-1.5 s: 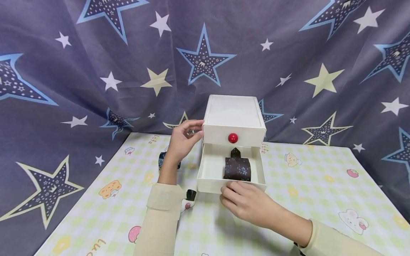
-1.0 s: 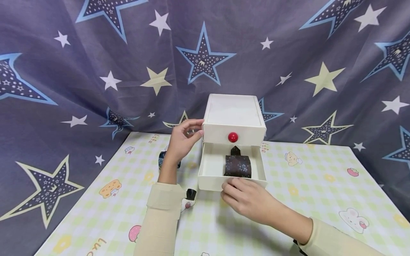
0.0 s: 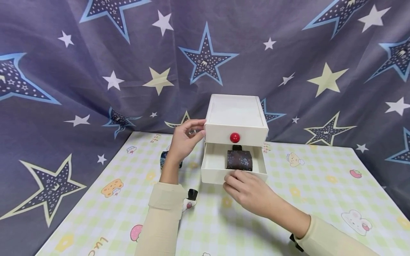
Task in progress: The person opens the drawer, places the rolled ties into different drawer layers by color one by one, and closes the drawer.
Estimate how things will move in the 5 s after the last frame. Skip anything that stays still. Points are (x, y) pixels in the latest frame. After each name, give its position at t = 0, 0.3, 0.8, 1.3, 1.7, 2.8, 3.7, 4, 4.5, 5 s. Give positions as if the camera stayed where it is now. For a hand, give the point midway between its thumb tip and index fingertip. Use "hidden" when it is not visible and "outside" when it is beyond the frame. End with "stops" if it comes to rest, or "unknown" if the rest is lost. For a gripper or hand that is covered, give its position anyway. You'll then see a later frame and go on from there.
white middle drawer with red knob: (233, 168) (233, 166) (233, 164) (233, 162) (233, 160) (232, 158) (232, 157) stops
right hand: (223, 183) (223, 180) (222, 176) (222, 173) (223, 170) (222, 166) (223, 164) (223, 162) (224, 160) (224, 158)

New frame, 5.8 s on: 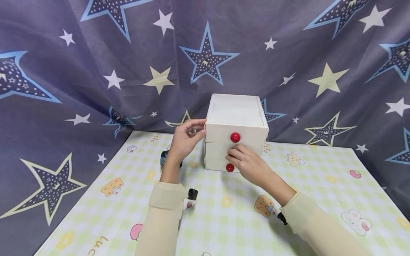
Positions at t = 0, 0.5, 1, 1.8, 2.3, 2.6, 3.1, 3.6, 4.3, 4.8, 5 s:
left hand: (201, 126) (201, 127) (201, 126) (201, 127) (201, 126) (201, 126) (202, 126) (203, 135) (202, 159) (207, 171) (213, 170)
right hand: (224, 158) (229, 157) (246, 142) (258, 129) stops

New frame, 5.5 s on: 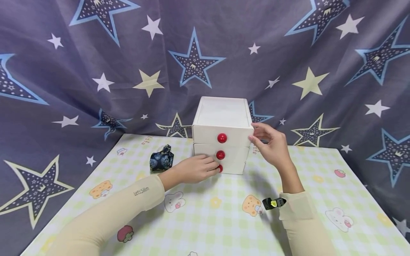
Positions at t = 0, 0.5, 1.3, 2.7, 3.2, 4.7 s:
white bottom drawer with red knob: (220, 167) (221, 167) (221, 168) (220, 172) (220, 174) (220, 177)
left hand: (211, 170) (215, 170) (216, 170) (214, 180) (214, 183) (216, 189)

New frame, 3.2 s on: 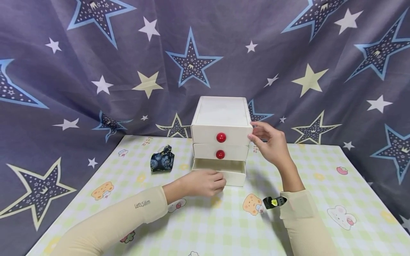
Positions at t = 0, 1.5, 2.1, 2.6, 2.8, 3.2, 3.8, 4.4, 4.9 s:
white bottom drawer with red knob: (220, 174) (220, 177) (220, 179) (220, 181) (220, 181) (220, 183) (219, 185) stops
left hand: (214, 183) (215, 189) (216, 193) (216, 197) (216, 198) (216, 202) (216, 207) stops

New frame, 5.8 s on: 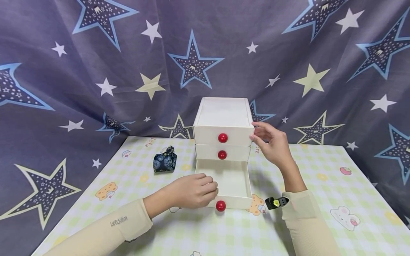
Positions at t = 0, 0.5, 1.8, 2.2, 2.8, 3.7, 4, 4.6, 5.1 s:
rolled blue patterned tie: (165, 161) (165, 161) (165, 161) (171, 159) (173, 158) (178, 152) (184, 153) (197, 161) (211, 171)
left hand: (208, 192) (194, 175) (166, 160) (168, 159) (166, 158) (170, 151) (174, 151) (188, 157) (203, 167)

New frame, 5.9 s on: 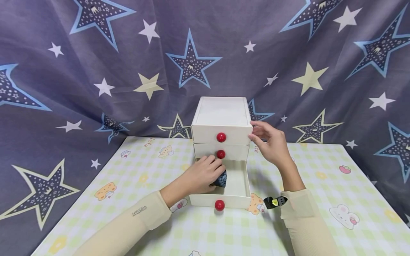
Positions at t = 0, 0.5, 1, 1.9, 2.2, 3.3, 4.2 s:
left hand: (214, 176) (217, 179) (220, 180) (219, 176) (219, 178) (222, 201) (220, 207)

